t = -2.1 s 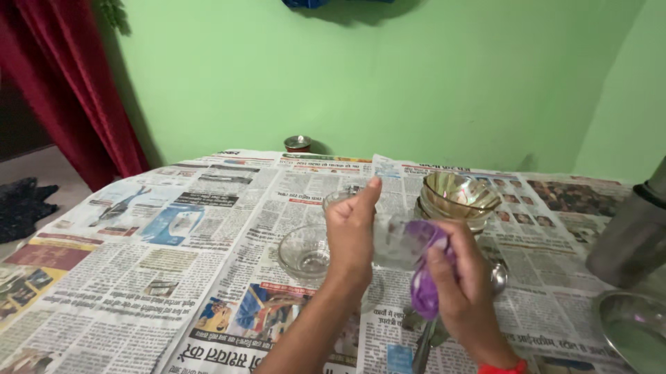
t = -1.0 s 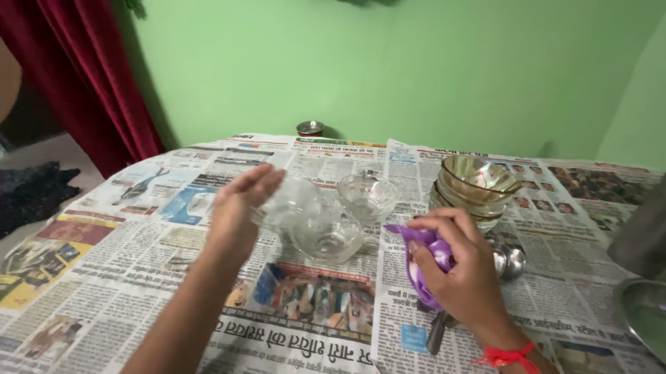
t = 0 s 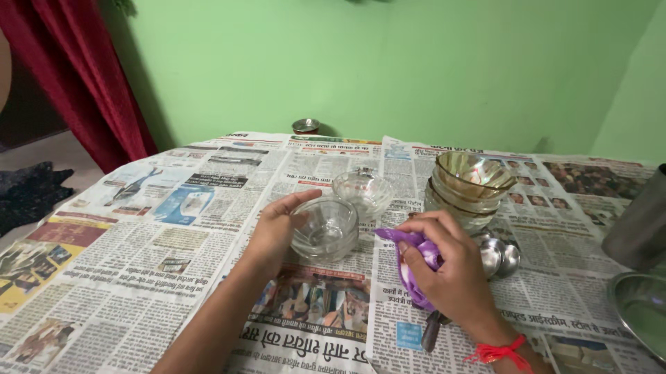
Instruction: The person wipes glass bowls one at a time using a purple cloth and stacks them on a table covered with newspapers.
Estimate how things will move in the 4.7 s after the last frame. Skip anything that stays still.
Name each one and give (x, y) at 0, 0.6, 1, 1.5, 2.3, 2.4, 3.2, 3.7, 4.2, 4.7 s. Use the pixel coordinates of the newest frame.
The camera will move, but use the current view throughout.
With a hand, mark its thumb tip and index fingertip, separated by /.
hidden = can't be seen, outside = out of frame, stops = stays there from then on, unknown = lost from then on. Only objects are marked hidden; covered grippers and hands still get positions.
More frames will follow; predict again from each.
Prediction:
purple floral cloth: (415, 265) (527, 222) (501, 224) (510, 223) (449, 237) (454, 249) (486, 255) (515, 228) (489, 230) (466, 242)
amber glass bowl: (475, 175) (475, 175) (493, 173) (466, 145) (441, 230) (447, 234) (458, 237) (465, 234) (462, 215) (448, 231)
left hand: (297, 213)/(319, 192) (461, 223)/(472, 161) (479, 185)/(474, 180) (428, 116)/(436, 141) (425, 186)/(429, 229) (435, 190)/(436, 236) (470, 209)/(458, 216) (420, 184)/(440, 229) (433, 177)/(477, 187) (455, 200)/(472, 200)
right hand: (405, 247)/(403, 230) (550, 200)/(550, 197) (516, 203)/(518, 194) (538, 204)/(531, 196) (456, 229)/(453, 211) (466, 228)/(468, 236) (504, 220)/(485, 228) (553, 209)/(521, 203) (516, 223)/(507, 188) (492, 220)/(478, 187)

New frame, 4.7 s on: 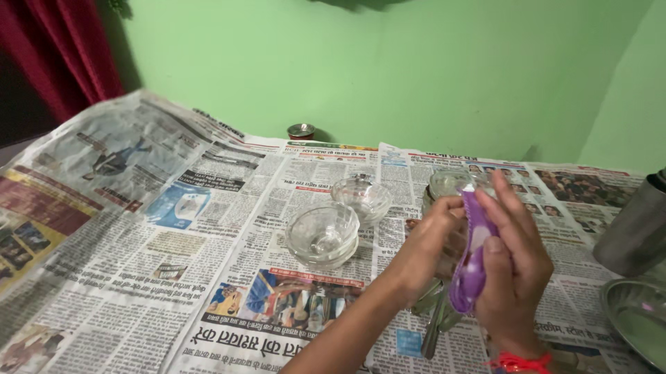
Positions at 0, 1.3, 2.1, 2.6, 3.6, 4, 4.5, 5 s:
purple floral cloth: (470, 252) (495, 255) (465, 247) (495, 254) (459, 236) (473, 213) (457, 235) (474, 232)
amber glass bowl: (452, 241) (454, 246) (443, 242) (456, 243) (443, 255) (441, 244) (430, 242) (449, 239)
left hand: (457, 210)/(472, 211) (444, 204)/(487, 228) (447, 200)/(485, 220) (437, 197)/(474, 220) (440, 186)/(458, 232) (459, 204)/(465, 204) (446, 198)/(443, 178) (478, 228)/(464, 211)
right hand: (497, 232)/(482, 199) (528, 227)/(492, 203) (479, 235)/(469, 202) (516, 232)/(497, 206) (469, 228)/(502, 208) (428, 244)/(441, 215) (475, 243)/(458, 211) (426, 260)/(436, 235)

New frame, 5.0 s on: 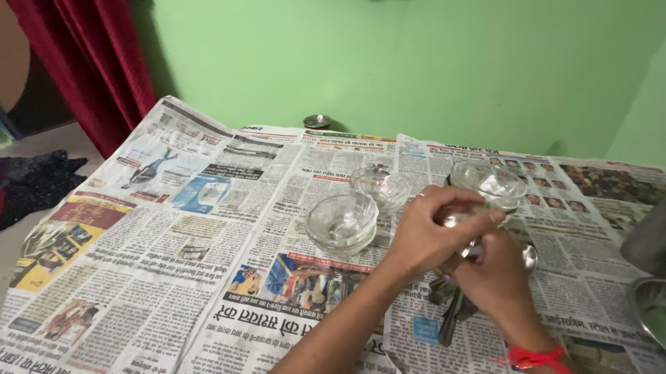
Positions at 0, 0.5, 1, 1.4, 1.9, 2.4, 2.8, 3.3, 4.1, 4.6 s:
purple floral cloth: (489, 222) (505, 219) (472, 232) (501, 231) (481, 220) (479, 226) (485, 225) (509, 221) (441, 248) (440, 227)
amber glass bowl: (463, 229) (457, 223) (471, 220) (444, 189) (334, 169) (338, 200) (336, 207) stops
left hand: (494, 216)/(479, 200) (485, 203)/(473, 193) (493, 249)/(476, 194) (430, 170)/(426, 147) (307, 154)/(326, 143) (315, 177)/(341, 170) (318, 193)/(344, 175) (330, 173)/(334, 170) (387, 202)/(393, 198) (394, 184)/(393, 181)
right hand: (439, 250)/(450, 225) (495, 219)/(500, 200) (457, 237)/(464, 215) (466, 249)/(493, 228) (485, 220)/(480, 208) (452, 250)/(469, 235) (458, 246)/(470, 227) (512, 214)/(505, 207) (452, 244)/(460, 244) (455, 230)/(477, 241)

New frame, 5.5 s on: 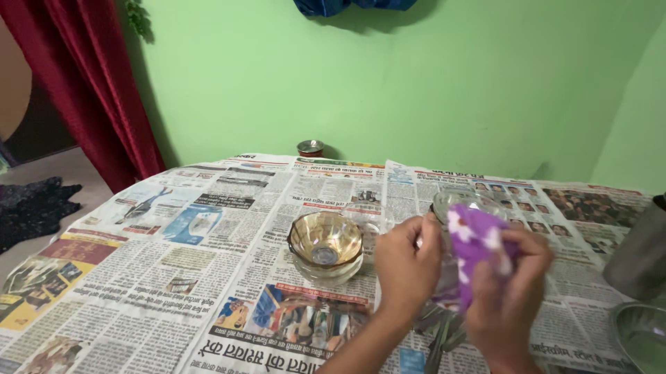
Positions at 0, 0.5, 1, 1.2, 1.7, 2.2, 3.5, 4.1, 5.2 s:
purple floral cloth: (479, 247) (484, 264) (476, 277) (492, 282) (474, 292) (488, 276) (496, 274) (511, 269) (486, 268)
clear glass bowl: (447, 265) (465, 275) (459, 271) (456, 272) (451, 271) (447, 270) (456, 258) (467, 278) (461, 269)
left hand: (430, 215)/(437, 239) (445, 232)/(456, 275) (451, 230)/(455, 278) (419, 214)/(434, 261) (477, 242)/(467, 261) (421, 219)/(421, 251) (413, 217)/(437, 240) (453, 233)/(481, 250) (440, 225)/(488, 254)
right hand: (488, 255)/(509, 233) (509, 248)/(510, 248) (479, 257)/(491, 254) (505, 251)/(510, 251) (498, 252)/(490, 273) (502, 242)/(508, 244) (538, 244)/(523, 245) (530, 248)/(522, 236) (510, 256)/(494, 230)

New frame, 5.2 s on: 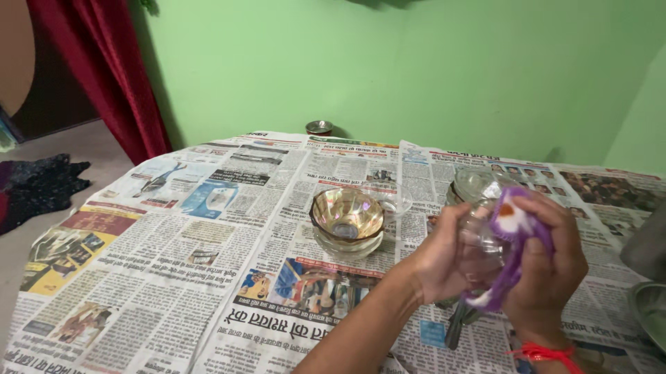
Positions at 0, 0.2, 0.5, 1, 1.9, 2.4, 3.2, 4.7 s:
purple floral cloth: (511, 244) (509, 236) (467, 241) (509, 255) (533, 243) (465, 237) (484, 255) (481, 283)
clear glass bowl: (481, 247) (473, 245) (473, 249) (473, 257) (467, 255) (457, 230) (460, 234) (457, 228)
left hand: (461, 204)/(507, 234) (450, 205)/(501, 228) (459, 198)/(503, 223) (481, 209)/(508, 240) (465, 196)/(469, 228) (433, 180)/(472, 214) (468, 202)/(470, 204) (489, 242)/(473, 216)
right hand: (537, 233)/(521, 207) (533, 233)/(526, 201) (465, 247)/(459, 216) (520, 235)/(506, 207) (561, 228)/(570, 202) (456, 230)/(466, 214) (502, 223)/(483, 220) (466, 247)/(463, 242)

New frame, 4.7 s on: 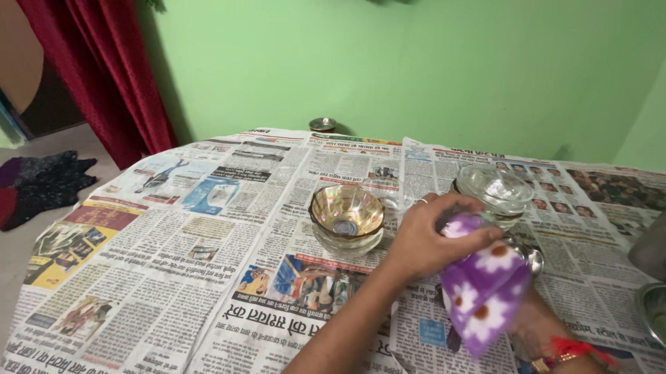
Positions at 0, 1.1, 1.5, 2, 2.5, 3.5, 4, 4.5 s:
purple floral cloth: (484, 283) (507, 272) (501, 272) (499, 274) (488, 275) (421, 229) (488, 246) (545, 254)
clear glass bowl: (460, 226) (363, 165) (364, 185) (352, 199) (348, 207) (330, 205) stops
clear glass bowl: (388, 199) (388, 199) (388, 199) (388, 199) (388, 199) (382, 199) (448, 199) (494, 235)
left hand: (493, 241)/(476, 215) (331, 148)/(351, 155) (336, 163)/(360, 173) (331, 181)/(353, 192) (330, 180)/(342, 186) (301, 147)/(335, 177) (434, 175)/(419, 140) (511, 239)/(472, 219)
right hand: (469, 246)/(466, 241) (515, 247)/(508, 236) (514, 255)/(508, 242) (512, 251)/(505, 236) (497, 240)/(489, 225) (394, 225)/(386, 208) (486, 201)/(478, 192) (542, 201)/(533, 199)

